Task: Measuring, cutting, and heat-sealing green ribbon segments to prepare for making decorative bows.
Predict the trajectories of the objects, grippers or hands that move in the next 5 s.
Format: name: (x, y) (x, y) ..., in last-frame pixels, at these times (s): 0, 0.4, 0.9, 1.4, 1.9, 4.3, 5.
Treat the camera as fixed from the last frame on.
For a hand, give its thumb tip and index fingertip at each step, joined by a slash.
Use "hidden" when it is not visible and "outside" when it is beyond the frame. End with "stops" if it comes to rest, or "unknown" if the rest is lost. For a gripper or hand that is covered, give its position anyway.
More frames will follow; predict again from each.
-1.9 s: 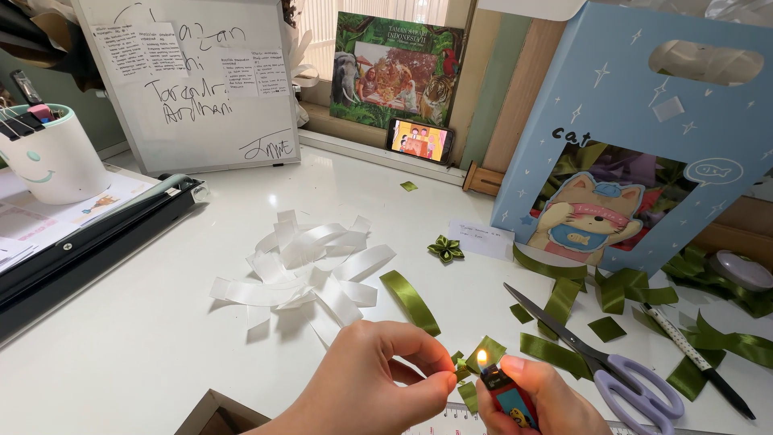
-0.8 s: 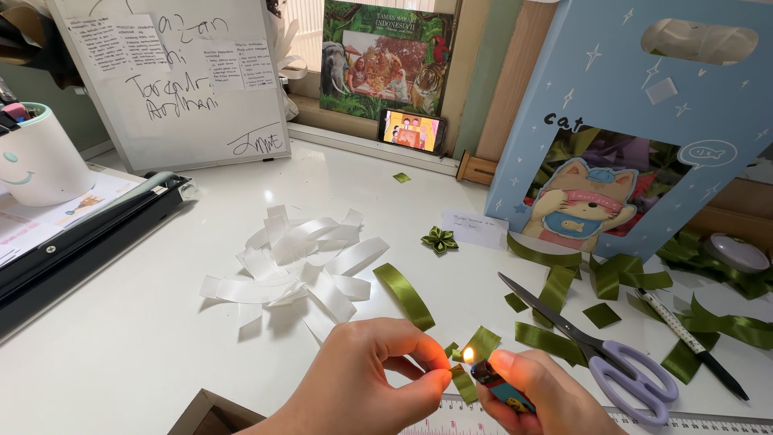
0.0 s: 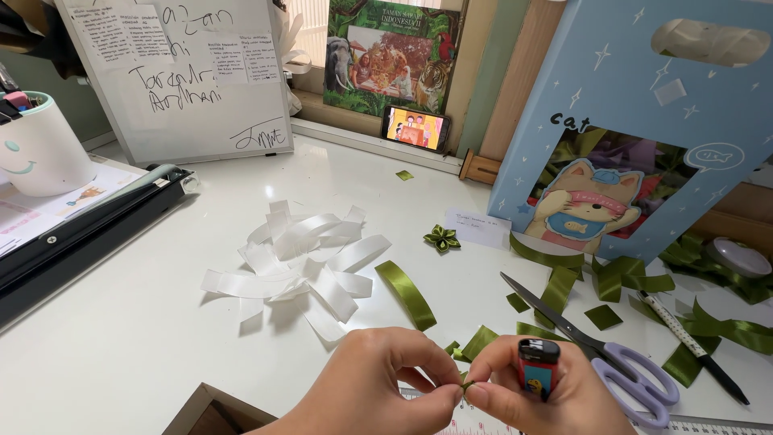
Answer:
red and blue lighter: (537, 370) (541, 365) (540, 368) (551, 359) (546, 370) (510, 405) (531, 391)
right hand: (469, 382)/(476, 386) (477, 389)/(477, 385) (474, 378)/(477, 384) (488, 365)/(480, 374) (481, 380)/(483, 386) (498, 364)/(509, 426) unknown

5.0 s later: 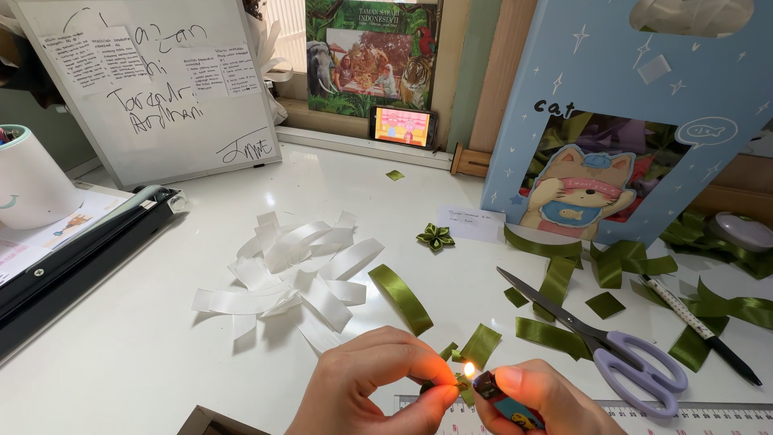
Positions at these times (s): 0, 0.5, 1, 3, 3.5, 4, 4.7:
red and blue lighter: (528, 392) (543, 381) (560, 368) hidden hidden hidden (528, 353)
folded green ribbon piece: (457, 383) (456, 397) (454, 402) (468, 380) (462, 377) (441, 356) (452, 385)
left hand: (446, 391)/(450, 394) (457, 398)/(458, 395) (458, 412)/(457, 407) (465, 376)/(465, 369) (466, 390)/(460, 373) (445, 364)/(442, 353) (455, 399)/(446, 387)

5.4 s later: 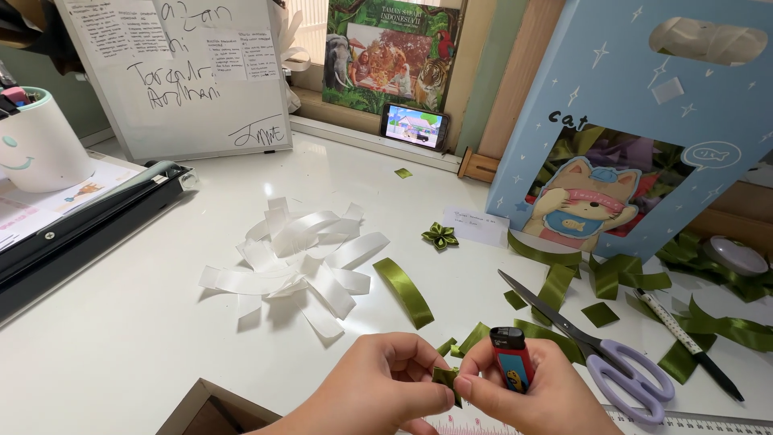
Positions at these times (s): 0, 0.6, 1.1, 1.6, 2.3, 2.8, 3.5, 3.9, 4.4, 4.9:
red and blue lighter: (512, 361) (503, 358) (500, 360) (502, 349) (493, 348) (494, 343) (501, 354) (519, 355) (506, 371) (513, 371)
folded green ribbon piece: (447, 383) (442, 376) (441, 376) (446, 354) (434, 349) (434, 349) (437, 352) (445, 353) stops
left hand: (447, 397)/(448, 382) (436, 379)/(447, 360) (433, 378)/(445, 356) (436, 359)/(434, 358) (430, 356)/(429, 352) (431, 355)/(428, 354) (431, 360)/(438, 359) (435, 358)/(443, 357) (443, 353)/(448, 358) (444, 356)/(446, 362)
right hand: (457, 371)/(467, 382) (450, 370)/(458, 385) (448, 375)/(457, 387) (452, 354)/(459, 367) (445, 352)/(449, 363) (445, 353)/(447, 358) (444, 368)/(447, 358) (466, 359)/(458, 354) (521, 322)/(474, 389) (519, 319)/(504, 365)

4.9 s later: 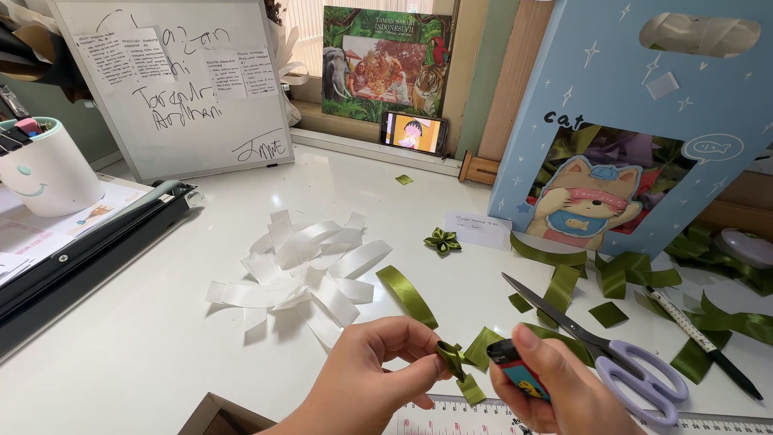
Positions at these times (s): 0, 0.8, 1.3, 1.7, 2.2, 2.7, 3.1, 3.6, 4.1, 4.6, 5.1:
red and blue lighter: (519, 372) (500, 388) (498, 385) (512, 360) (516, 360) (507, 340) (524, 338) (659, 426) outside outside outside
folded green ribbon piece: (451, 358) (449, 359) (448, 359) (448, 365) (453, 372) (439, 359) (462, 353) outside outside outside outside
left hand: (446, 360)/(449, 365) (439, 367)/(449, 366) (435, 367)/(447, 365) (440, 374)/(447, 377) (440, 381)/(448, 380) (434, 367)/(426, 370) (475, 377)/(461, 354) outside outside outside outside
right hand: (523, 320)/(511, 366) (487, 343)/(497, 410) (486, 337)/(493, 405) (456, 376)/(462, 368) (458, 387)/(462, 365) (463, 355)/(463, 363) (470, 350)/(482, 363) outside/(552, 417) outside outside outside

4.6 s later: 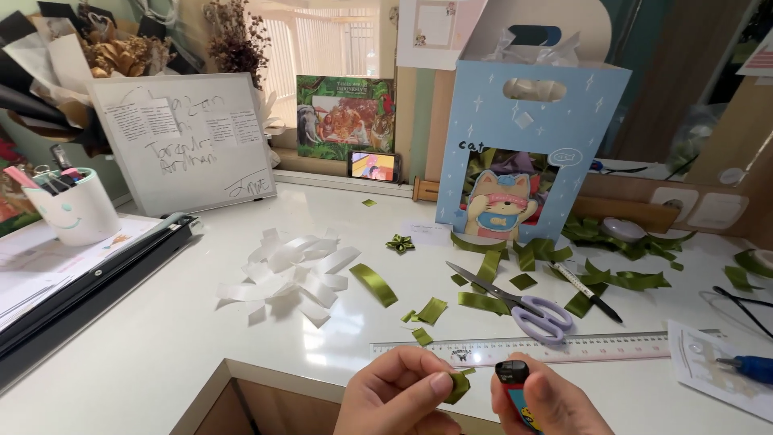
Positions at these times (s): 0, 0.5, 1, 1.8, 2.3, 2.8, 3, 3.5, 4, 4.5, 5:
red and blue lighter: (518, 395) (526, 396) (537, 395) (531, 408) (515, 392) (512, 410) (514, 418) (512, 417) (475, 403) stops
folded green ribbon piece: (457, 385) (462, 410) (476, 410) (459, 425) (447, 412) (450, 410) (449, 409) (450, 410) (438, 384) (435, 387) (439, 391)
left hand: (452, 376)/(448, 373) (460, 393)/(458, 395) (479, 413)/(469, 413) (463, 426)/(459, 428) (454, 415)/(449, 413) (451, 414)/(450, 418) (446, 413)/(449, 415) (444, 411)/(443, 415) (434, 386)/(428, 394) stops
right hand: (534, 359)/(499, 398) (475, 410)/(465, 395) (482, 407)/(486, 413) (475, 414)/(472, 421) (467, 397)/(463, 403) (525, 372)/(482, 407) (525, 386)/(484, 427) (502, 363)/outside (466, 369)/(475, 429) (461, 370)/(476, 434) (464, 374)/outside

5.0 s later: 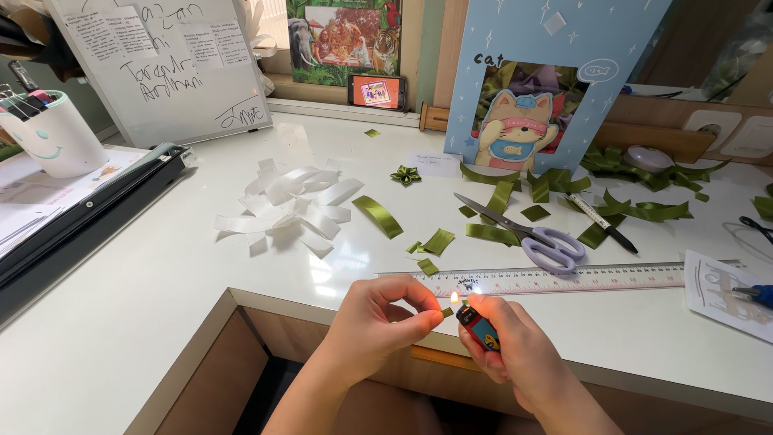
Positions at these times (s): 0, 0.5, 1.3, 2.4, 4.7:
red and blue lighter: (479, 329) (484, 316) (554, 289) (558, 305) (547, 292)
folded green ribbon piece: (446, 313) (446, 315) (452, 321) (465, 319) (450, 274)
left hand: (440, 315)/(435, 319) (441, 317)/(435, 321) (445, 322)/(443, 326) (457, 309)/(464, 306) (451, 272)/(440, 263)
right hand: (472, 299)/(484, 354) (481, 284)/(472, 339) (511, 312)/(519, 252) (492, 315)/(534, 254) (511, 293)/(528, 269)

